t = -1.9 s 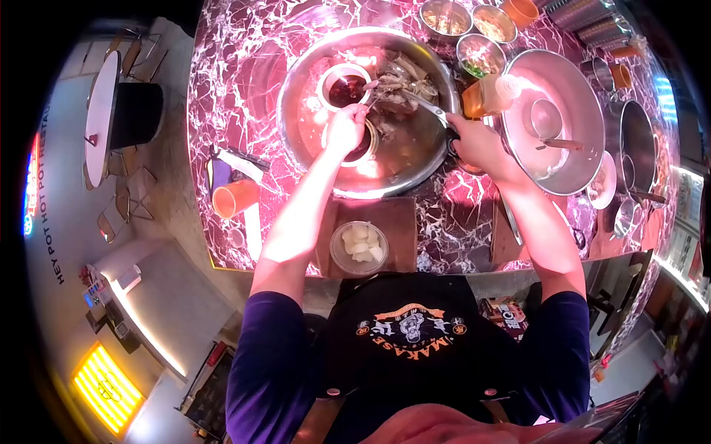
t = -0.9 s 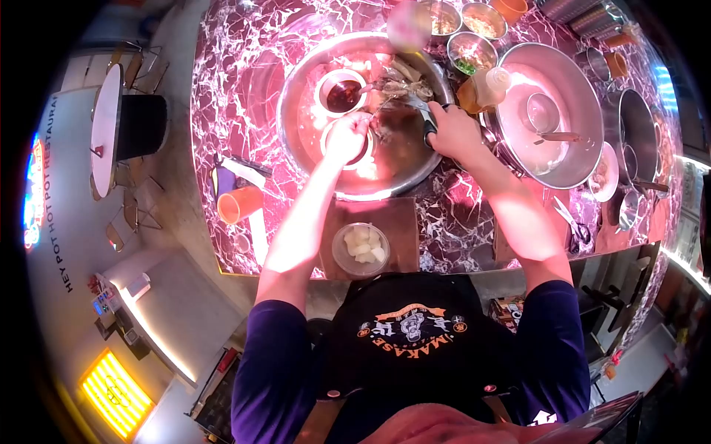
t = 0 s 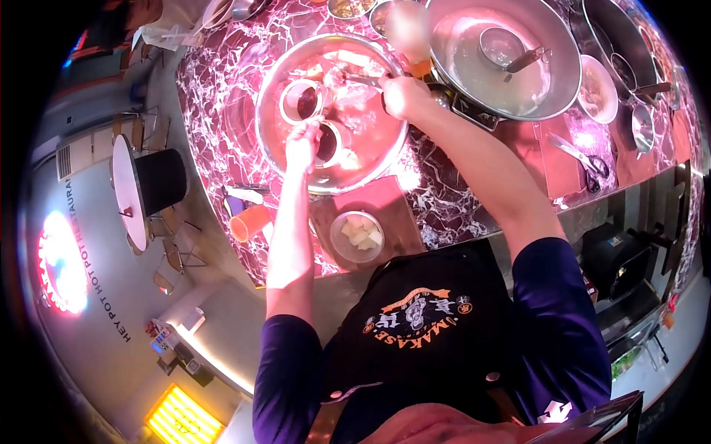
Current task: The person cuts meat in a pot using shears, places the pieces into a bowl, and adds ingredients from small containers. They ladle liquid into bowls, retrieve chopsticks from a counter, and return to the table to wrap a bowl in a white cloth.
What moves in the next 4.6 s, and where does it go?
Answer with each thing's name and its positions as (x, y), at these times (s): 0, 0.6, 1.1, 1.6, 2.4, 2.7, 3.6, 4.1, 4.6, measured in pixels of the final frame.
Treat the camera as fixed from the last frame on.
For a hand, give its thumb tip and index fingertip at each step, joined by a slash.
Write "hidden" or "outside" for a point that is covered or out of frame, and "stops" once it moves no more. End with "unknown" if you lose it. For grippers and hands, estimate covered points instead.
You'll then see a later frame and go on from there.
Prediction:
black-handled kitchen shears: (375, 83) (401, 100) (380, 205) (377, 259) (384, 252) (391, 254) (371, 277) (383, 269) (375, 264)
two-pronged metal fork: (324, 109) (314, 115) (302, 243) (320, 266) (334, 262) (334, 262) (343, 274) (340, 272) hidden
piece of cooked meat: (336, 80) (340, 91) (316, 252) (326, 297) (348, 279) (345, 284) (322, 310) hidden hidden
left hand: (315, 123)/(323, 120) (303, 136)/(311, 131) (292, 261)/(297, 256) (311, 279)/(317, 275) (323, 274)/(331, 270) (326, 275)/(334, 270) (340, 284)/(341, 277) (336, 279)/(338, 271) (348, 277)/(350, 273)
right hand: (389, 99)/(388, 87) (424, 128)/(424, 100) (423, 213)/(391, 188) (411, 263)/(389, 253) (415, 261)/(396, 247) (424, 262)/(404, 249) (395, 300)/(382, 266) (410, 284)/(392, 262) (400, 280)/(383, 258)

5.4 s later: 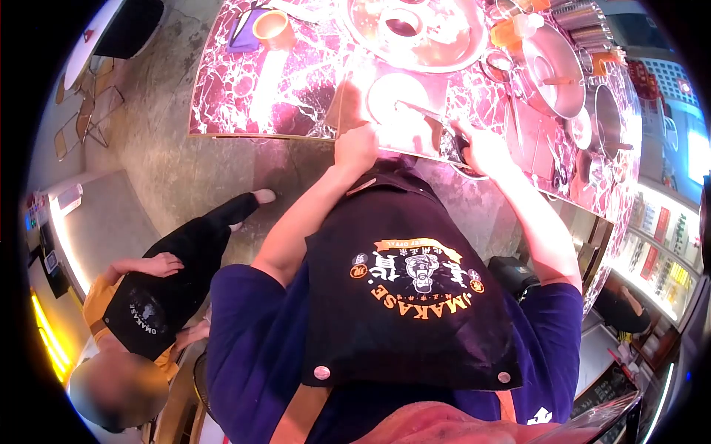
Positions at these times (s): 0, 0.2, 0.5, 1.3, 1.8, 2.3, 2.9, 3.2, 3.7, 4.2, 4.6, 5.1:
black-handled kitchen shears: (442, 122) (455, 127) (450, 122) (455, 118) (464, 113) (478, 16) (489, 30) (483, 50) (466, 47) (476, 62) (472, 85) (476, 96)
two-pronged metal fork: hidden hidden hidden hidden (375, 93) (407, 62) (381, 61) (381, 69) (359, 78) (358, 89) (350, 90) (355, 85)
left hand: (374, 134)/(374, 131) (375, 130)/(374, 132) (377, 131)/(375, 133) (369, 121)/(366, 121) (365, 95)/(361, 96) (387, 82)/(386, 83) (368, 80)/(369, 81) (364, 90)/(364, 90) (347, 102)/(348, 102) (345, 115)/(345, 113) (349, 113)/(350, 114) (372, 105)/(368, 110)
right hand: (468, 146)/(455, 121) (483, 154)/(471, 125) (470, 150)/(465, 122) (484, 151)/(473, 122) (478, 137)/(473, 113) (475, 26)/(481, 20) (499, 43)/(489, 42) (491, 65)/(485, 67) (474, 70)/(473, 59) (476, 83)/(480, 71) (484, 107)/(481, 106) (566, 71)/(561, 74)

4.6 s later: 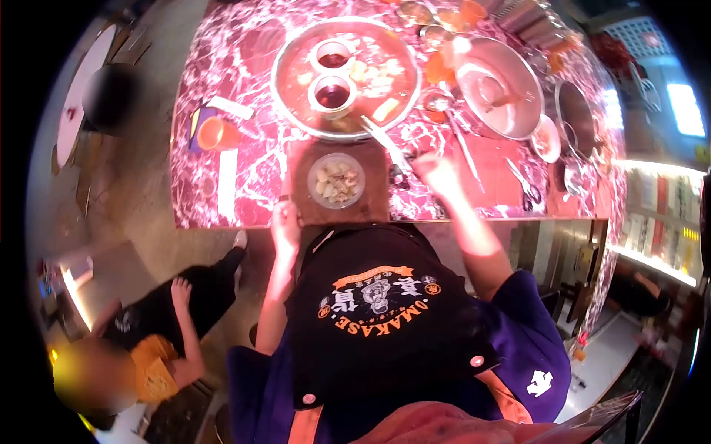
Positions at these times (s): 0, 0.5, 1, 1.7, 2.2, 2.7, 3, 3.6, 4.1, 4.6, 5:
black-handled kitchen shears: (394, 153) (400, 163) (400, 163) (400, 163) (400, 163) (400, 163) (400, 163) (400, 163) (382, 180) (327, 197) (305, 213)
two-pronged metal fork: (289, 183) (293, 176) (308, 175) hidden hidden hidden hidden (287, 186) (276, 212) (267, 224) (257, 235)
clear plastic bowl: (337, 181) (337, 181) (338, 180) (414, 151) (456, 126) (467, 127) (427, 139) (338, 176) stops
wooden-handled metal dipper: (493, 92) (493, 92) (507, 92) (498, 121) (512, 92) (504, 82) (516, 117) stops
left hand: (292, 205)/(293, 205) (311, 193)/(310, 196) (313, 193)/(310, 199) (391, 156)/(388, 158) (435, 134)/(438, 139) (449, 135)/(449, 140) (405, 150)/(405, 151) (300, 196)/(304, 196) (276, 235)/(277, 228) (272, 243)/(275, 235) (267, 253)/(268, 245)
right hand: (419, 165)/(417, 163) (516, 84)/(511, 89) (548, 110)/(530, 108) (509, 158)/(507, 151) (489, 173)/(506, 159) (480, 175)/(505, 159) (518, 163)/(514, 156) (447, 158)/(449, 154) (412, 187)/(407, 178) (368, 196)/(361, 175) (353, 199)/(343, 184)

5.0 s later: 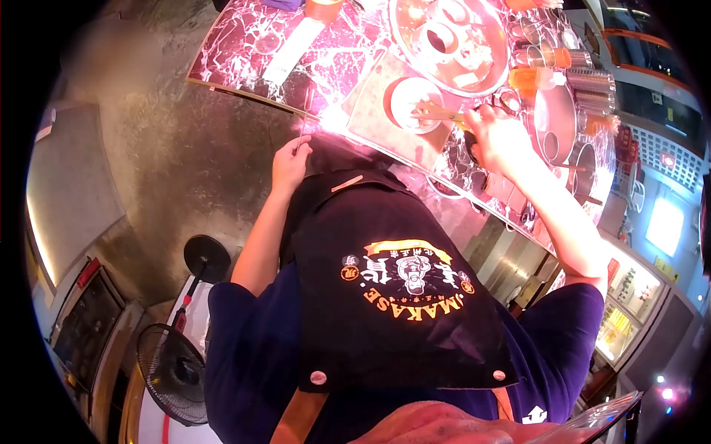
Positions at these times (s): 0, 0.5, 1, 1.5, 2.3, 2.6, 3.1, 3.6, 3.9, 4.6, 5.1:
black-handled kitchen shears: (453, 118) (452, 101) (451, 96) (458, 100) (519, 108) (522, 87) (524, 86) (518, 87) (530, 103) (521, 136) (481, 155)
two-pronged metal fork: (304, 120) (307, 119) (298, 122) (293, 124) (398, 103) (425, 86) (457, 75) (459, 69) (474, 72) (458, 77) (406, 103)
strip of cooked meat: hidden hidden hidden hidden hidden (462, 75) (462, 75) (460, 67) (471, 69) (460, 71) (414, 102)
left hand: (307, 145)/(309, 137) (308, 145)/(310, 138) (302, 150)/(304, 143) (298, 150)/(300, 143) (377, 112)/(385, 104) (399, 97)/(402, 90) (450, 74)/(449, 74) (453, 74)/(452, 73) (466, 78)/(463, 76) (444, 79)/(443, 74) (392, 108)/(391, 106)
right hand: (481, 133)/(477, 116) (480, 115)/(474, 102) (476, 105)/(469, 93) (485, 110)/(477, 96) (525, 133)/(525, 119) (524, 98)/(524, 91) (522, 95)/(519, 93) (513, 101)/(511, 94) (520, 129)/(526, 112) (503, 158)/(518, 139) (479, 178)/(483, 156)

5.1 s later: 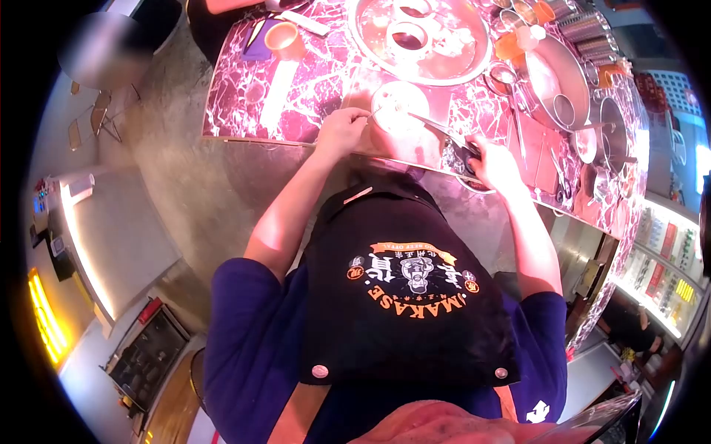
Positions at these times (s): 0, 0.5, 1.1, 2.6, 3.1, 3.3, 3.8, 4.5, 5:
black-handled kitchen shears: (453, 138) (454, 136) (451, 135) (432, 131) (450, 142) (468, 139) (447, 111) stops
left hand: (363, 119)/(365, 117) (359, 126)/(364, 120) (367, 125)/(369, 125) (372, 122)/(371, 124) (356, 99)/(361, 95) (367, 113)/(366, 99) (355, 138)/(346, 132) (289, 111)/(285, 109) (264, 92)/(252, 91)
right hand: (472, 163)/(471, 139) (468, 159)/(468, 137) (469, 165)/(477, 141) (443, 152)/(452, 133) (464, 160)/(464, 140) (467, 152)/(471, 135) (441, 135)/(445, 120) (416, 154)/(417, 149) (416, 157)/(417, 150)

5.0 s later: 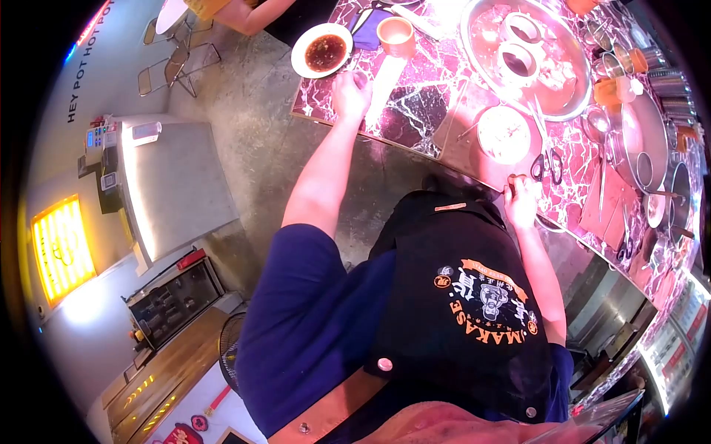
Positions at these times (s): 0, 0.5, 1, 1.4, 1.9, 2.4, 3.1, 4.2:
clear plastic bowl: (504, 134) (504, 134) (504, 134) (504, 134) (504, 136) (553, 106) (597, 49) (594, 48)
small clear glass: (359, 81) (419, 111) stops
small garnish spoon: hidden hidden hidden hidden hidden hidden (611, 39) (634, 49)
left hand: (369, 84)/(357, 80) (431, 123)/(418, 110) (473, 161)/(470, 158) (485, 149)/(485, 153) (482, 145)/(483, 148) (528, 106)/(531, 105) (583, 41)/(585, 44) (580, 41)/(581, 45)
right hand: (509, 188)/(512, 181) (509, 188)/(512, 181) (516, 198)/(517, 191) (565, 191)/(563, 187) (634, 50)/(628, 36) (615, 36)/(611, 28) (623, 46)/(619, 42) (651, 63)/(648, 59)

